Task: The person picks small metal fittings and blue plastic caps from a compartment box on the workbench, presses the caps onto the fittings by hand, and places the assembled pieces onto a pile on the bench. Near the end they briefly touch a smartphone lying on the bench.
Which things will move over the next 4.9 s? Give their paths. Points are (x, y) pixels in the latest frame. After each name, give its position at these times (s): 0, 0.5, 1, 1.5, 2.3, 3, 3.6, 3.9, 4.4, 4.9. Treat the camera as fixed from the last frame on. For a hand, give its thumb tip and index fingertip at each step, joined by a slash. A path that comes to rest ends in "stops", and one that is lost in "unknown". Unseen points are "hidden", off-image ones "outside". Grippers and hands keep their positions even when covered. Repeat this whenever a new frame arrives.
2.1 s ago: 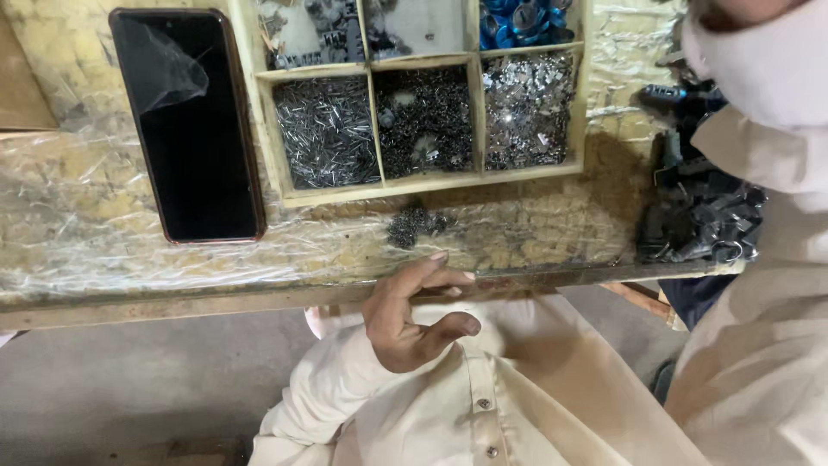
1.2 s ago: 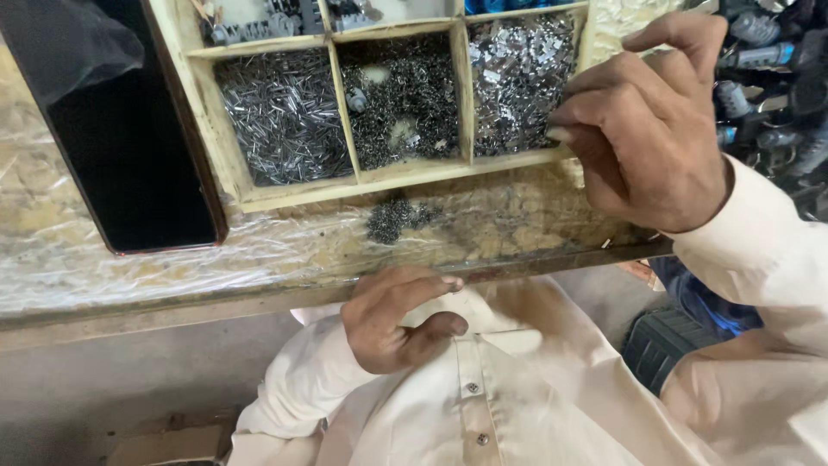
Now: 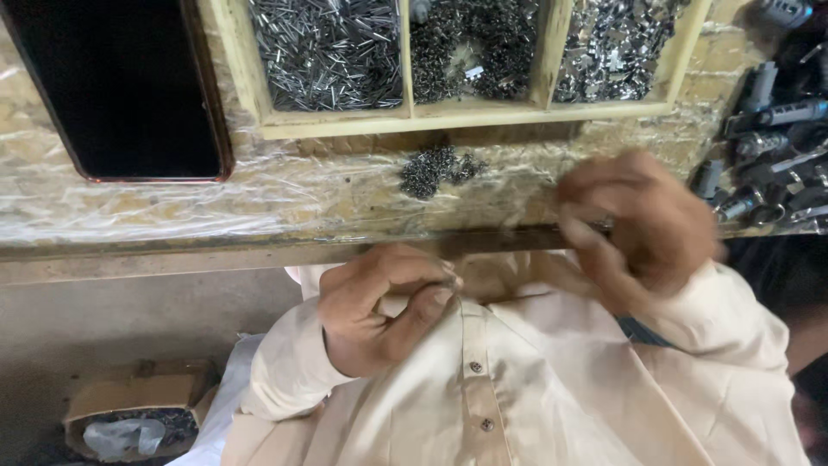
small silver metal fitting: (454, 286) (493, 285) (505, 290) (453, 238) (458, 216) (489, 268) (493, 274) (496, 281) (461, 223) (470, 221)
left hand: (443, 292)/(439, 271) (478, 291)/(474, 281) (487, 297)/(486, 291) (443, 252)/(437, 243) (445, 224)/(440, 218) (473, 269)/(477, 264) (484, 275)/(487, 268) (477, 283)/(482, 272) (451, 234)/(454, 225) (456, 226)/(457, 216)
right hand: (551, 209)/(557, 189) (517, 281)/(513, 272) (528, 285)/(528, 279) (441, 108)/(407, 65) (347, 54)/(326, 42) (509, 259)/(519, 259) (515, 276)/(514, 271) (498, 282)/(498, 273) outside outside

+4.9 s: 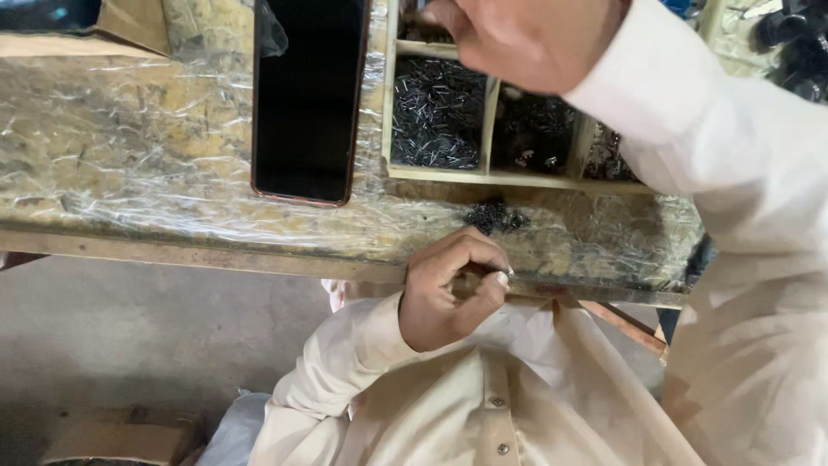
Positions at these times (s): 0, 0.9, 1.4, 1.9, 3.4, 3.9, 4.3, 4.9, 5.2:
grey lock cylinder: hidden (523, 363) (526, 335) (514, 354) (503, 300) (495, 329) (497, 323) (501, 309) (505, 303)
blue cap: hidden hidden hidden hidden (530, 315) (522, 312) (517, 311) (506, 307) (510, 302)
left hand: (496, 278)/(498, 269) (500, 371)/(492, 358) (517, 340)/(512, 331) (492, 349)/(497, 337) (485, 314)/(488, 312) (467, 342)/(470, 297) (495, 365)/(507, 336) (495, 311)/(497, 291) (497, 305)/(505, 285)
right hand: (446, 31)/(454, 14) (523, 360)/(527, 334) (541, 339)/(549, 321) (612, 197)/(604, 177) (531, 324)/(540, 294) (516, 348)/(515, 331) (515, 357)/(524, 360) unknown

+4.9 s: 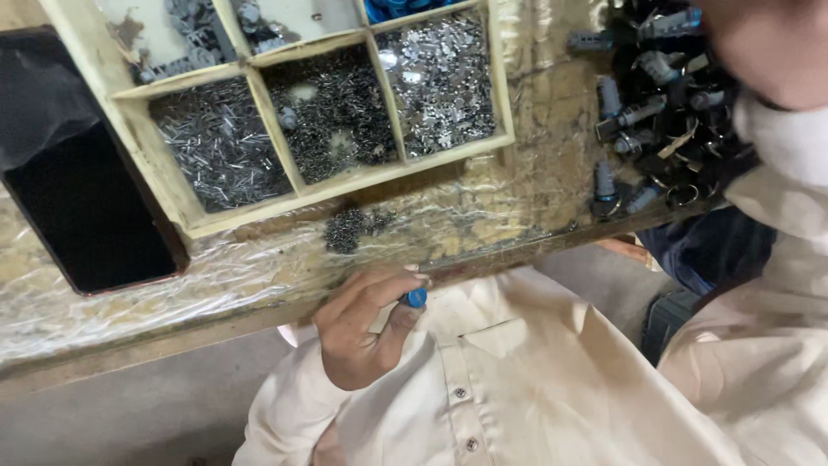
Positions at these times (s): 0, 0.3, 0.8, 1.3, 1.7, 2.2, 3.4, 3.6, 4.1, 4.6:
grey lock cylinder: (410, 302) (407, 297) (456, 222) (516, 131) (563, 58) hidden hidden (549, 71) stops
blue cap: (415, 298) (415, 292) (417, 305) (462, 292) (567, 75) hidden hidden (551, 85) stops
black-headed keys on a ring: hidden (485, 289) (463, 297) (489, 291) (578, 94) hidden hidden (552, 109) stops
small silver metal fitting: hidden hidden hidden hidden hidden hidden (512, 140) (429, 329) (442, 350) (386, 381)
left hand: (415, 300)/(411, 279) (413, 295)/(408, 275) (413, 305)/(405, 285) (439, 316)/(425, 294) (218, 290)/(112, 234) (240, 277)/(138, 230) (247, 280)/(153, 264) (430, 342)/(406, 331) (428, 362)/(413, 350) (385, 383)/(393, 370)

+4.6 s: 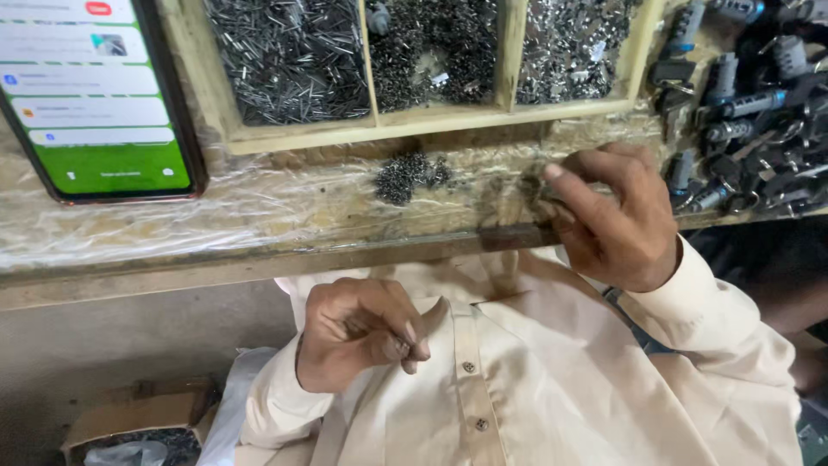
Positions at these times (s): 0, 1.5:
small silver metal fitting: (406, 346) (467, 296)
left hand: (407, 347)/(413, 334) (457, 303)/(452, 294)
right hand: (544, 195)/(540, 166) (485, 293)/(482, 285)

